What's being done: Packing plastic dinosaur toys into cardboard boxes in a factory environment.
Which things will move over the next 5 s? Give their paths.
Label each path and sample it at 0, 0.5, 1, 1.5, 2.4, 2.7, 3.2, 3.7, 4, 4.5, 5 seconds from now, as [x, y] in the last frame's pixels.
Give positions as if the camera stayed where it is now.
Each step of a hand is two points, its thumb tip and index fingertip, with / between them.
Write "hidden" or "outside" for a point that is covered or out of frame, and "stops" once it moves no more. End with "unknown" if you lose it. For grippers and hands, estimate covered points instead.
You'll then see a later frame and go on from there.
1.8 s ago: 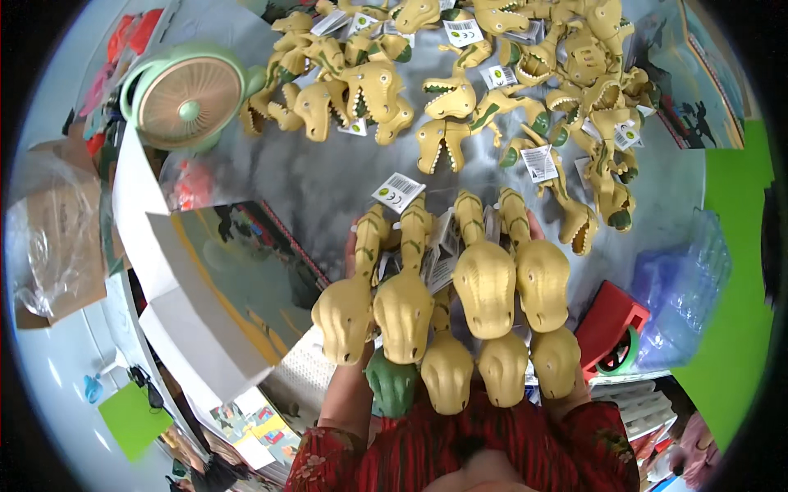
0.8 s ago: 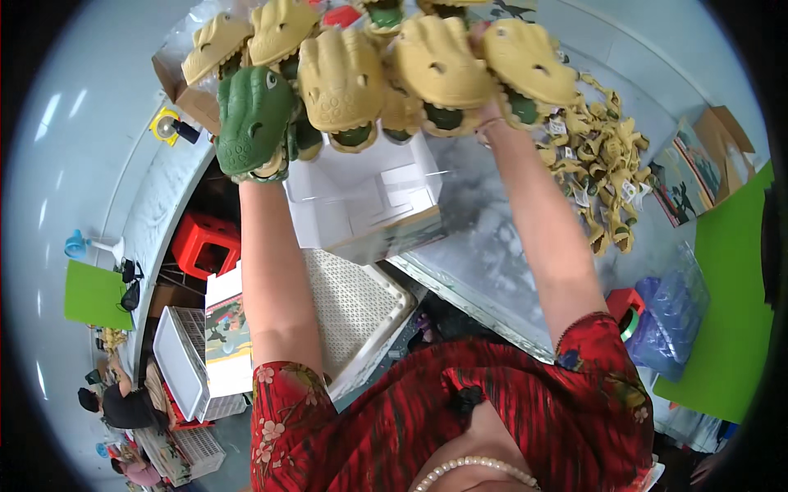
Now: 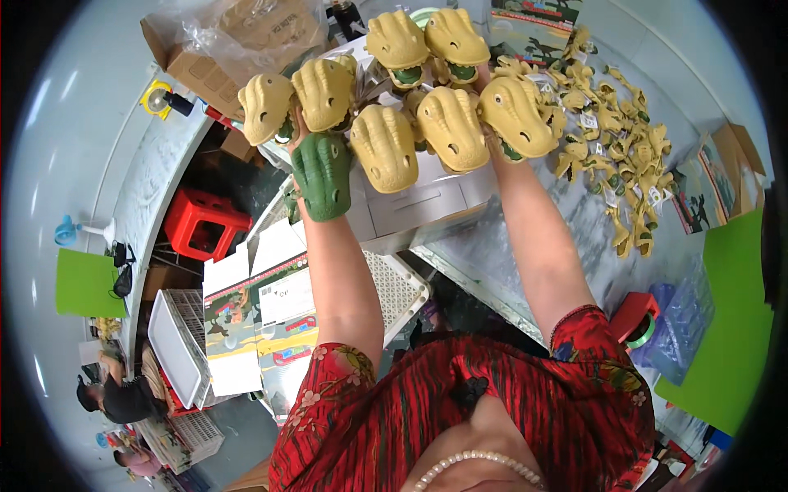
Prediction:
tray of yellow and green dinosaur toys: [394, 111] [398, 138] [396, 157] [409, 163] [417, 175] [412, 181] [410, 188] [414, 196] [413, 199] [408, 201] [408, 192]
left hand: [319, 114]/[305, 103] [350, 137]/[333, 124] [350, 159]/[328, 144] [345, 170]/[327, 152] [348, 172]/[347, 160] [353, 182]/[348, 167] [333, 148]/[324, 136] [316, 147]/[336, 138] [321, 149]/[340, 138] [319, 158]/[337, 143] [324, 152]/[348, 138]
right hand: [465, 85]/[469, 64] [475, 98]/[464, 92] [469, 146]/[466, 113] [464, 99]/[435, 95] [484, 127]/[462, 127] [459, 114]/[448, 95] [460, 131]/[456, 110] [455, 140]/[457, 113] [455, 141]/[455, 115] [452, 135]/[451, 105] [453, 100]/[438, 101]

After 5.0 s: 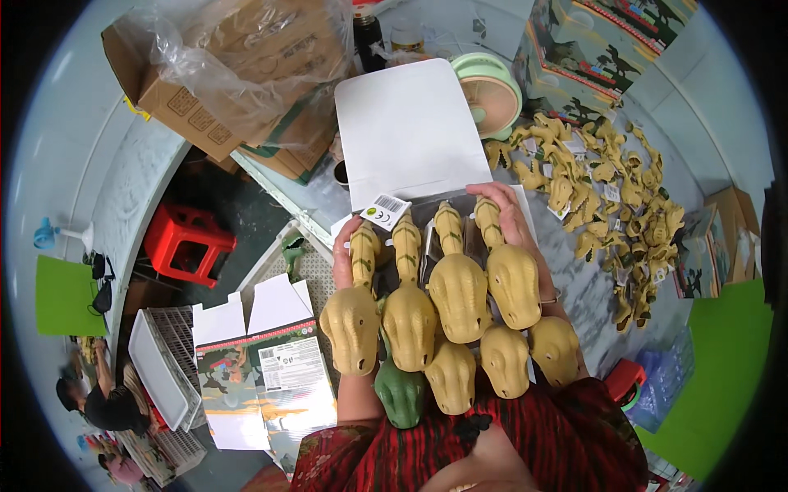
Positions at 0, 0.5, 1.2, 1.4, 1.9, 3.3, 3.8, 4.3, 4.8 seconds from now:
tray of yellow and green dinosaur toys: [441, 312] [438, 314] [439, 317] [439, 315] [440, 313] [444, 292] [448, 289] [441, 284] [447, 293]
left hand: [334, 249]/[361, 223] [305, 259]/[349, 222] [315, 254]/[345, 223] [330, 250]/[353, 230] [332, 250]/[354, 227] [360, 238]/[361, 214] [377, 255]/[359, 224] [321, 242]/[346, 219] [418, 312]/[396, 251]
right hand: [504, 206]/[475, 189] [492, 196]/[460, 189] [496, 195]/[464, 200] [494, 195]/[463, 200] [496, 195]/[467, 199] [491, 208]/[476, 207] [530, 189]/[485, 196] [506, 194]/[480, 199] [492, 253]/[492, 197]

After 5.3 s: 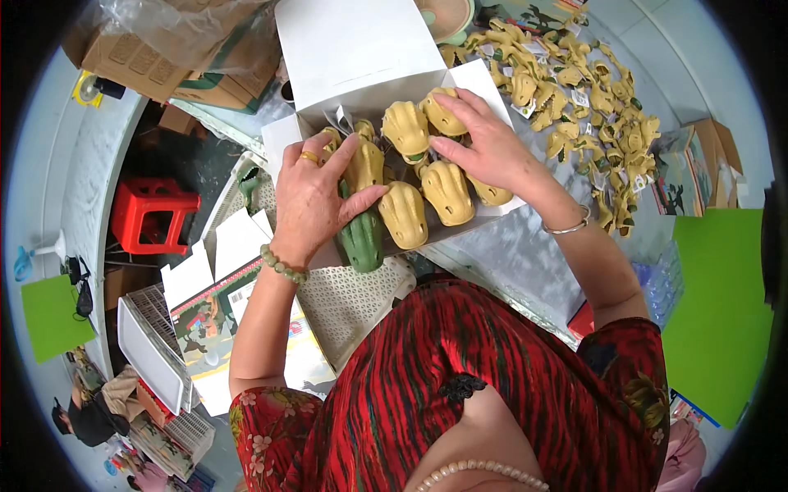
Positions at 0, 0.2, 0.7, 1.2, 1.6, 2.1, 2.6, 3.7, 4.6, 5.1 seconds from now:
left hand: [378, 189]/[353, 138] [382, 180]/[360, 137] [389, 230]/[382, 172] [392, 195]/[385, 151] [368, 185]/[359, 136] [340, 162]/[337, 130] [345, 165]/[342, 133] [376, 226]/[360, 155] [258, 172]/[260, 158] [356, 147]/[335, 124]
right hand: [435, 143]/[439, 95] [430, 144]/[434, 104] [426, 148]/[427, 110] [411, 191]/[400, 143] [407, 188]/[401, 136] [380, 186]/[367, 146] [381, 168]/[373, 119] [419, 190]/[407, 129] [539, 119]/[519, 102] [423, 153]/[442, 102]

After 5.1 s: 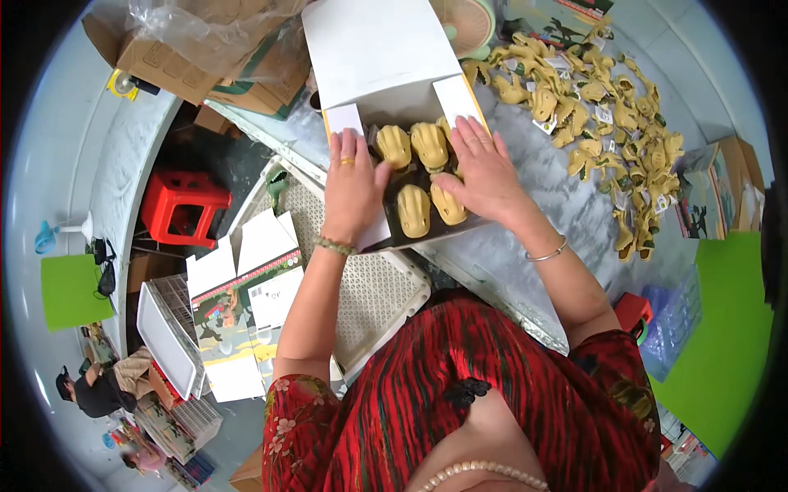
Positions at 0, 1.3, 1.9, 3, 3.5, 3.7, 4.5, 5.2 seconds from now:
dinosaur-printed cardboard box: [410, 154] [416, 171] [417, 160] [421, 162] [417, 158] [416, 158] [409, 176] [409, 176]
left hand: [377, 162]/[359, 138] [410, 267]/[391, 198] [399, 245]/[406, 212] [370, 242]/[365, 214] [392, 250]/[394, 200] [394, 248]/[399, 207] [529, 311]/[544, 302] [580, 350]/[592, 344]
right hand: [440, 171]/[461, 121] [481, 259]/[469, 190] [475, 228]/[461, 193] [506, 212]/[506, 190] [476, 230]/[467, 201] [474, 229]/[468, 209] [609, 360]/[618, 360] [602, 352]/[599, 352]

